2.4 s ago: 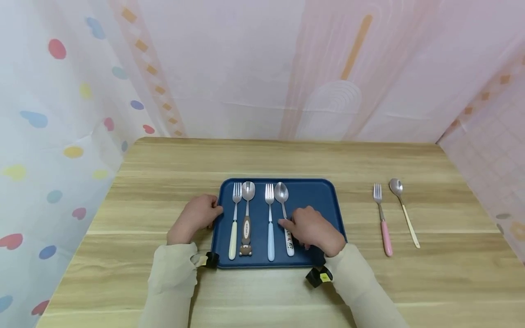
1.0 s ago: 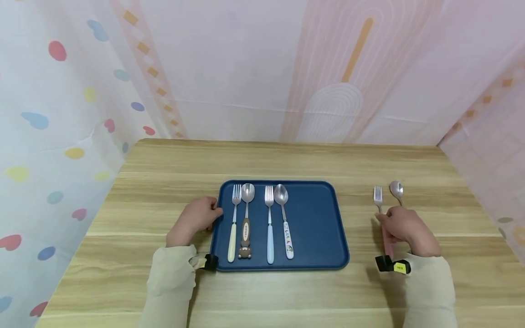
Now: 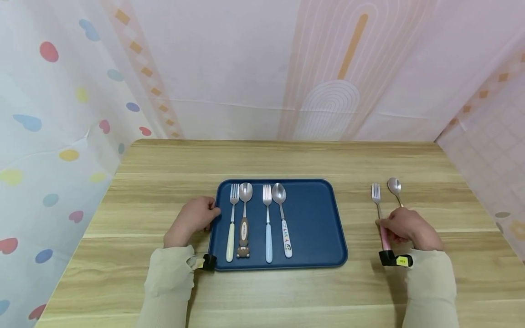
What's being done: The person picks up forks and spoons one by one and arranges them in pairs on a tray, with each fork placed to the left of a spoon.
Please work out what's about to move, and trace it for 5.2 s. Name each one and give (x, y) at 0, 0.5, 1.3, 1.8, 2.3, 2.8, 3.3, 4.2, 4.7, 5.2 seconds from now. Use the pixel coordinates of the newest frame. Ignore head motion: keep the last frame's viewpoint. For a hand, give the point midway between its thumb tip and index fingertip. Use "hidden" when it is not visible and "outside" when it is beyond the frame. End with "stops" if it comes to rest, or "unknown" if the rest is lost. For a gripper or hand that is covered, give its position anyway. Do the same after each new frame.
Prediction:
fork with pink handle: (381, 219) (380, 219) (376, 215) (364, 211) (344, 214) (324, 218) (318, 218) (309, 221) stops
right hand: (368, 230) (365, 227) (362, 219) (351, 215) (333, 217) (314, 223) (308, 225) (298, 228) stops

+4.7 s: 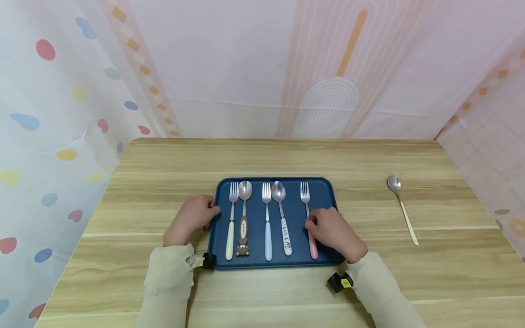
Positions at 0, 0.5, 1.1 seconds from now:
right hand: (296, 225) (295, 227) (308, 216)

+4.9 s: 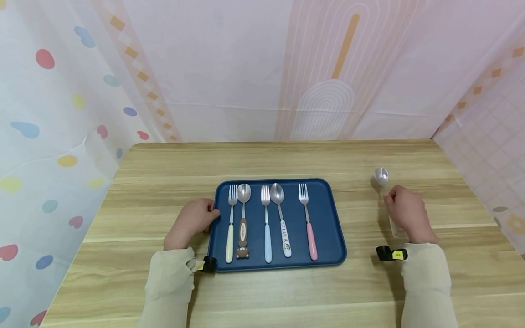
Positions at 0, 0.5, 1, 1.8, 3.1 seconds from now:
spoon with thin cream handle: (388, 202) (371, 200) (356, 203) (333, 212) hidden
right hand: (374, 197) (358, 196) (341, 199) (318, 207) unknown

